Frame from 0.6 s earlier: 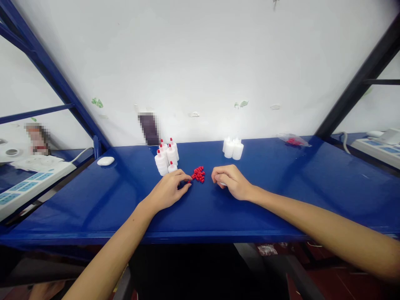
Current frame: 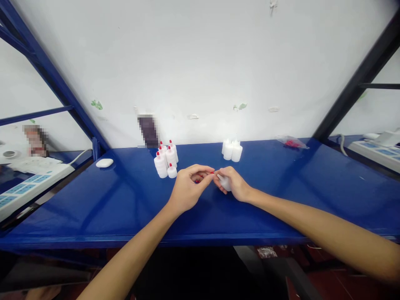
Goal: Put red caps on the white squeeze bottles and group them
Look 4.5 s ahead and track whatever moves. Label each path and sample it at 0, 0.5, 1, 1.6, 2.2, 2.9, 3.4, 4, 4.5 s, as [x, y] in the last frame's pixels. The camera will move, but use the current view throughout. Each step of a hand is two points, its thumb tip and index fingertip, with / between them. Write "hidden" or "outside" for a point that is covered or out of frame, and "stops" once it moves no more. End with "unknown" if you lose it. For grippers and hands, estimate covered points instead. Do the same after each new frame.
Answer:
white squeeze bottle: [225, 182] [222, 177] [176, 156] [172, 165] stops
white squeeze bottle: [238, 148] [238, 148] [238, 148] [238, 148] [238, 148] [240, 143] [239, 145] [227, 163] [224, 162]
small red cap: [214, 172] [191, 161] [170, 150] [168, 159] stops
left hand: [215, 176]/[215, 172] [220, 181]/[221, 179] [173, 157]/[171, 156] [168, 164]/[169, 160] [185, 184]/[190, 185] [189, 188]/[189, 192] [189, 187]/[189, 191] [193, 185]/[200, 181] [200, 185]/[205, 181]
right hand: [218, 168]/[221, 188] [214, 176]/[213, 180] [212, 174]/[209, 172] [211, 177]/[208, 177] [247, 144]/[251, 133] [239, 145]/[239, 135] [237, 146]/[236, 138] [223, 160]/[217, 164] [221, 160]/[215, 164]

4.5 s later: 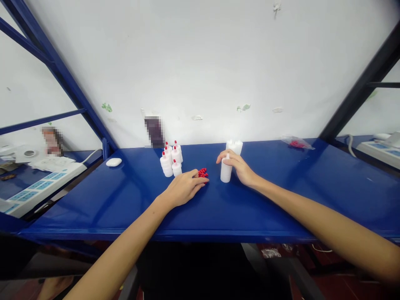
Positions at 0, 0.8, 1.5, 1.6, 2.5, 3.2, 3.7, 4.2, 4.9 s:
white squeeze bottle: [227, 162] [225, 168] [218, 171] [219, 172] [215, 172] [175, 157] [177, 159] [176, 164] [176, 164]
white squeeze bottle: [226, 168] [225, 173] hidden hidden [220, 174] [220, 173] [225, 165] [221, 166] [220, 171]
small red cap: hidden [205, 183] [213, 166] [212, 166] [210, 169] [173, 151] [176, 152] [175, 158] [175, 158]
left hand: [204, 184]/[209, 181] [201, 186]/[207, 182] [215, 170]/[212, 166] [215, 169]/[212, 165] [215, 170]/[213, 170] [170, 153]/[168, 151] [173, 155]/[173, 149] [203, 181]/[208, 178] [216, 165]/[211, 165]
right hand: [224, 160]/[218, 164] [219, 170]/[216, 170] [215, 171]/[215, 178] [215, 172]/[215, 178] [213, 178]/[202, 169] [211, 178]/[209, 174] [223, 168]/[219, 169] [216, 168]/[210, 160] [215, 177]/[207, 158]

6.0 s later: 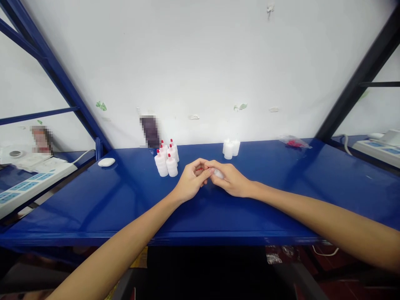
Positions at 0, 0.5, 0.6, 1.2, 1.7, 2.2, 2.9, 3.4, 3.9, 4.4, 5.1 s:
white squeeze bottle: [217, 172] [168, 148] [169, 150] [170, 155] stops
white squeeze bottle: hidden [217, 172] [219, 174] [219, 173] [219, 172] [220, 164] [218, 165] [221, 165] [220, 171] [221, 170] [163, 187]
small red cap: [211, 170] [169, 140] [171, 140] [170, 147] [169, 150] stops
small red cap: hidden hidden hidden hidden hidden hidden [210, 155] [216, 161] hidden hidden [159, 181]
left hand: [216, 169]/[211, 170] [175, 144]/[174, 145] [169, 141]/[167, 143] [169, 149]/[170, 148] [200, 179]/[203, 180] [199, 179]/[201, 175] [212, 160]/[210, 157] [220, 164]/[219, 162] [223, 169]/[219, 170] [218, 166]/[214, 171] [166, 182]/[157, 190]
right hand: [210, 176]/[203, 175] [208, 176]/[199, 164] [209, 176]/[199, 171] [210, 175]/[202, 173] [211, 173]/[203, 173] [206, 171]/[217, 169] [213, 167]/[210, 158] [215, 168]/[210, 158] [213, 176]/[213, 175] [213, 174]/[215, 174] [212, 174]/[204, 170]

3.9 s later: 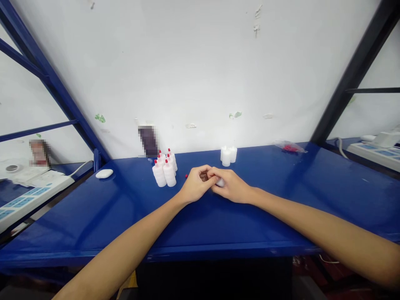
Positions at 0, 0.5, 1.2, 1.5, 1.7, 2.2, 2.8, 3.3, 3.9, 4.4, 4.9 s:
white squeeze bottle: [218, 181] [219, 180] [161, 199] [159, 194] stops
white squeeze bottle: hidden hidden [220, 183] [220, 183] [220, 182] [217, 182] [218, 182] [214, 179] [215, 184] [213, 187] [214, 189]
left hand: [221, 178]/[217, 179] [216, 175]/[212, 180] [165, 193]/[156, 201] [161, 185]/[155, 184] [159, 188]/[152, 198] [169, 192]/[160, 204] [182, 184]/[188, 181] [207, 180]/[208, 179] [211, 184]/[209, 183] [212, 185]/[208, 185] [213, 188]/[209, 189]
right hand: [212, 185]/[211, 184] [211, 183]/[213, 184] [210, 184]/[202, 180] [211, 184]/[205, 185] [211, 182]/[209, 185] [207, 185]/[219, 191] [205, 185]/[213, 189] [212, 181]/[207, 178] [208, 188]/[199, 173] [211, 189]/[201, 191] [207, 196]/[213, 197]

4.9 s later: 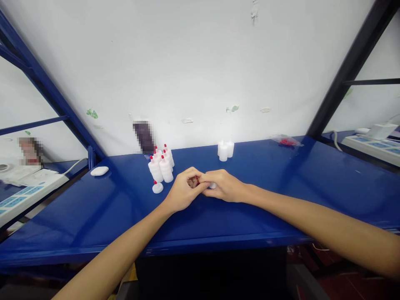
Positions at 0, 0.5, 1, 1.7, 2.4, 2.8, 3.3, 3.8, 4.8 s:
white squeeze bottle: [211, 184] [207, 185] [149, 177] [156, 183] stops
white squeeze bottle: hidden hidden [224, 170] [211, 176] [216, 175] [214, 173] [219, 175] [211, 171] [214, 165]
small red cap: hidden hidden hidden hidden hidden [203, 181] [205, 180] [202, 167] [207, 162]
left hand: [210, 183]/[206, 184] [202, 181]/[203, 182] [148, 170]/[141, 181] [155, 175]/[150, 183] [200, 183]/[195, 184] [199, 185]/[199, 181] [202, 183]/[207, 182] [204, 167]/[203, 167] [210, 161]/[208, 160]
right hand: [203, 191]/[210, 192] [201, 192]/[191, 183] [208, 176]/[210, 166] [208, 172]/[207, 181] [216, 173]/[215, 181] [212, 172]/[208, 177] [217, 172]/[216, 179] [209, 175]/[201, 160] [210, 169]/[201, 158]

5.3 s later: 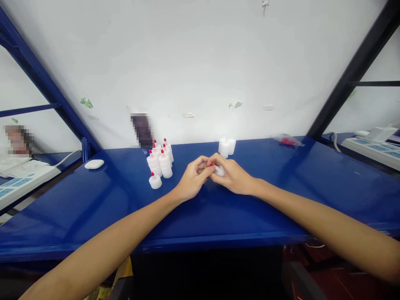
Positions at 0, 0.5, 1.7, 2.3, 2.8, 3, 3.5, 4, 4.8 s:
white squeeze bottle: [219, 170] [220, 172] [219, 171] [156, 169] [154, 171] [155, 171] [155, 170] hidden hidden
white squeeze bottle: hidden hidden hidden [226, 160] [221, 156] [225, 160] [224, 162] [223, 163] [237, 121]
small red cap: [212, 166] hidden hidden [147, 165] hidden hidden hidden hidden hidden
left hand: [219, 167]/[214, 169] [219, 169]/[214, 169] [218, 168]/[213, 169] [153, 165]/[149, 169] [152, 166]/[145, 173] [153, 163]/[149, 170] [155, 159]/[151, 156] [171, 167]/[147, 146] [174, 150]/[155, 132]
right hand: [210, 175]/[209, 170] [209, 176]/[208, 176] [208, 176]/[204, 171] [218, 160]/[211, 156] [214, 160]/[211, 151] [214, 163]/[212, 155] [213, 163]/[214, 160] [212, 165]/[213, 163] [230, 118]/[232, 121]

